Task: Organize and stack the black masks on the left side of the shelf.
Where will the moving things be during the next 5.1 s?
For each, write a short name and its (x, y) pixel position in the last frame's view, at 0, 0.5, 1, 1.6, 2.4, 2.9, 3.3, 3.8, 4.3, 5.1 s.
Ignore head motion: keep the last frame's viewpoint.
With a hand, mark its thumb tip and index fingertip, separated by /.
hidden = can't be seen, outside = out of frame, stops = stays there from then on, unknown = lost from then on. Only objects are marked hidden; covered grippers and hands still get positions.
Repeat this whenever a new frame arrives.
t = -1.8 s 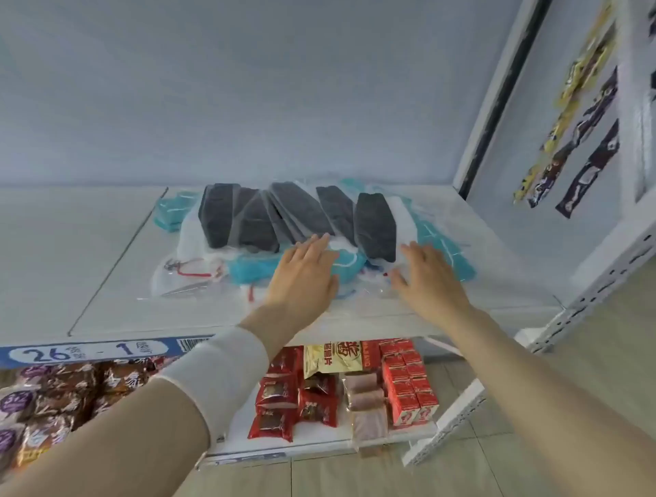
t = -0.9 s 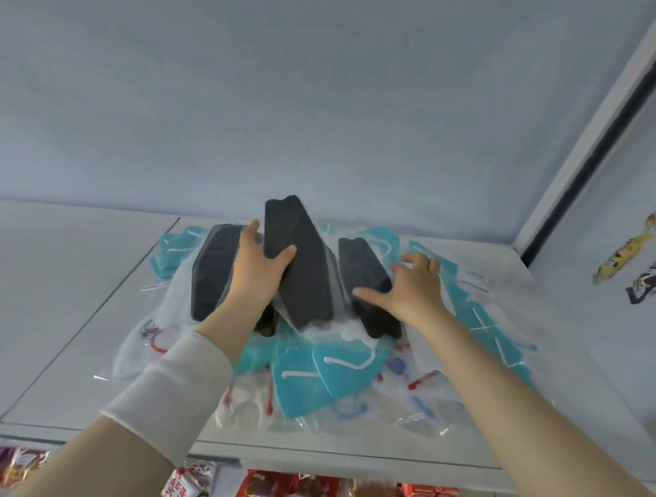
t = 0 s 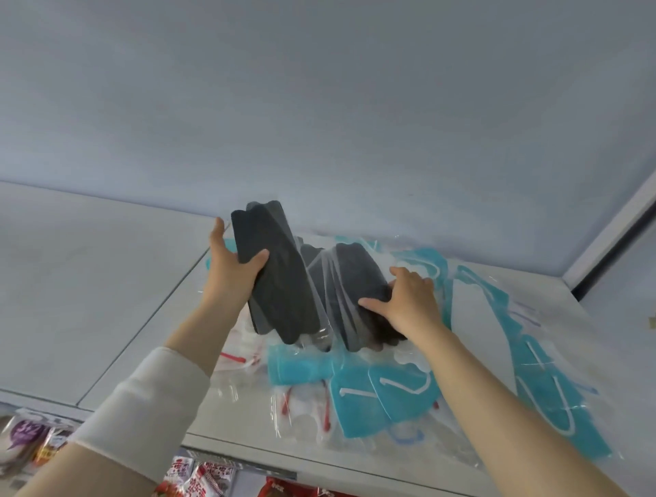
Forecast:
stack of black masks: (277, 273) (309, 280) (288, 281) (293, 285) (168, 249) (164, 273) (76, 235) outside outside outside
left hand: (266, 247)/(224, 217) (296, 249)/(278, 231) (267, 252)/(271, 236) (273, 257)/(273, 241) (117, 245)/(109, 205) (130, 272)/(111, 271) (15, 212)/(7, 222) outside outside outside
right hand: (357, 295)/(392, 265) (330, 264)/(346, 248) (343, 296)/(377, 268) (383, 258)/(384, 247) (157, 287)/(180, 262) (140, 316)/(168, 288) (47, 277)/(71, 263) outside outside outside

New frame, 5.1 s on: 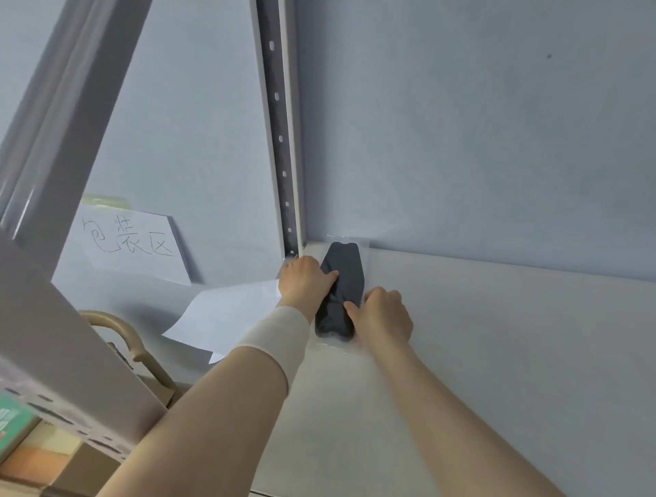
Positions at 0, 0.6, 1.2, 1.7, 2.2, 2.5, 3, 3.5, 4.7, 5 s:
stack of black masks: (340, 290) (321, 274) stops
left hand: (335, 271)/(317, 281) (542, 271)/(532, 247) outside outside outside outside outside outside outside outside
right hand: (348, 297)/(368, 301) (616, 312)/(626, 277) outside outside outside outside outside outside outside outside

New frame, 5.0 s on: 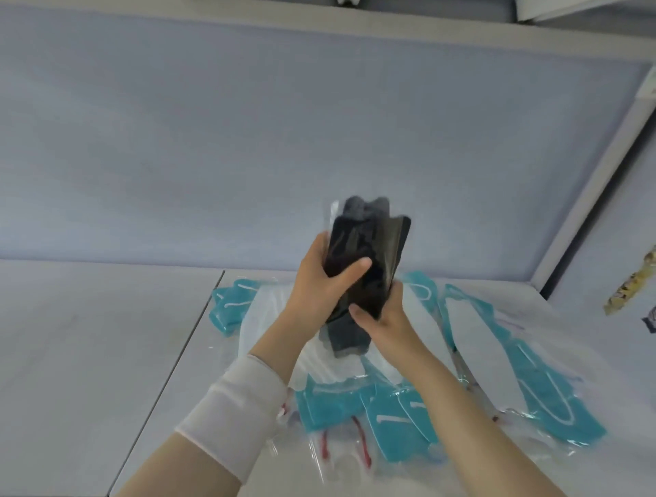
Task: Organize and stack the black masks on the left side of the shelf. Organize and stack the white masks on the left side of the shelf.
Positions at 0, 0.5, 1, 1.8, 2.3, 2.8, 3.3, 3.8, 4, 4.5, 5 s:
stack of black masks: (362, 272) (344, 267) (66, 289) outside outside outside outside stops
stack of white masks: (422, 328) (422, 328) (422, 328) (422, 328) (422, 328) (422, 328) (422, 328) (422, 328) (422, 328) (422, 328) (481, 338)
left hand: (368, 259)/(354, 243) (346, 256)/(331, 239) (48, 271)/(41, 270) outside outside outside outside (79, 281)/(102, 258) (189, 310)/(210, 281) (408, 311)/(412, 290) (444, 306)/(430, 285)
right hand: (346, 302)/(367, 275) (340, 298)/(350, 277) (85, 322)/(107, 314) outside outside outside outside (113, 300)/(148, 271) (239, 349)/(275, 315) (449, 341)/(481, 327) (480, 325)/(502, 306)

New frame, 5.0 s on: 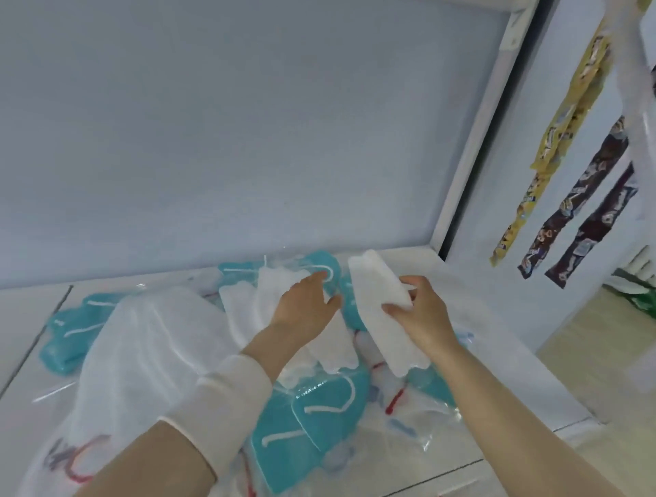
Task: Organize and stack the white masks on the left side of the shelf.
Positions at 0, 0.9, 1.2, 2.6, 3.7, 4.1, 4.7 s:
stack of white masks: (385, 310) (248, 328) (240, 319) (67, 383) outside outside outside
left hand: (340, 288)/(327, 265) (164, 302)/(160, 301) (154, 301)/(149, 299) (12, 347)/(17, 355) outside outside outside
right hand: (379, 301)/(399, 277) (262, 326)/(313, 274) (273, 290)/(309, 256) (188, 346)/(228, 301) outside/(45, 327) outside outside

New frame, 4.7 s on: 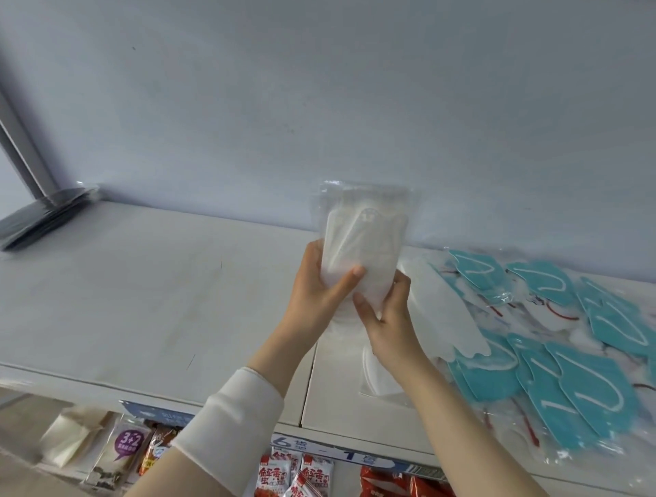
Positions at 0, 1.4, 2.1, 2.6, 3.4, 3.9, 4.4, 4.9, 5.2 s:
stack of white masks: (363, 251) (111, 243) (104, 230) (99, 228) (106, 216) stops
stack of white masks: (441, 313) (441, 313) (441, 313) (441, 313) (441, 313) (441, 313) (419, 307) (424, 309) (436, 296)
left hand: (363, 268)/(343, 249) (102, 209)/(101, 217) (83, 211)/(85, 197) (75, 214)/(84, 210) (324, 283)/(338, 254) (454, 284)/(460, 261) (383, 283)/(366, 268) (397, 282)/(371, 271) (424, 266)/(410, 269)
right hand: (353, 292)/(379, 268) (95, 247)/(129, 241) (87, 232)/(128, 237) (87, 229)/(115, 236) (355, 298)/(382, 270) (499, 312)/(525, 295) (426, 306)/(460, 295) (430, 297)/(449, 294) (434, 286)/(438, 274)

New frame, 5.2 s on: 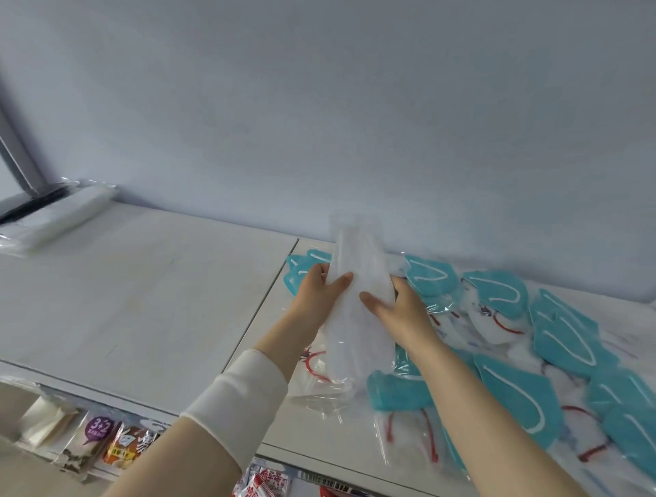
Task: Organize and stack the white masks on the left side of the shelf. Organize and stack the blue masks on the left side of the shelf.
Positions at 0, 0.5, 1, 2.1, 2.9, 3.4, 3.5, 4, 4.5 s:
stack of white masks: (359, 299) (428, 245) (424, 270) (84, 229) (55, 215) (60, 219) (60, 219) (60, 219) hidden
left hand: (351, 269)/(341, 271) (423, 234)/(413, 227) (430, 265)/(425, 259) (64, 204)/(71, 206) (56, 197)/(54, 194) (56, 174)/(73, 164) (76, 185)/(92, 175) (229, 267)/(249, 241) (468, 380)/(485, 341)
right hand: (358, 290)/(369, 278) (428, 267)/(449, 239) (418, 307)/(430, 283) (88, 242)/(97, 241) (54, 219)/(40, 223) (86, 202)/(114, 201) (105, 207)/(131, 201) (250, 291)/(285, 266) (511, 422)/(565, 398)

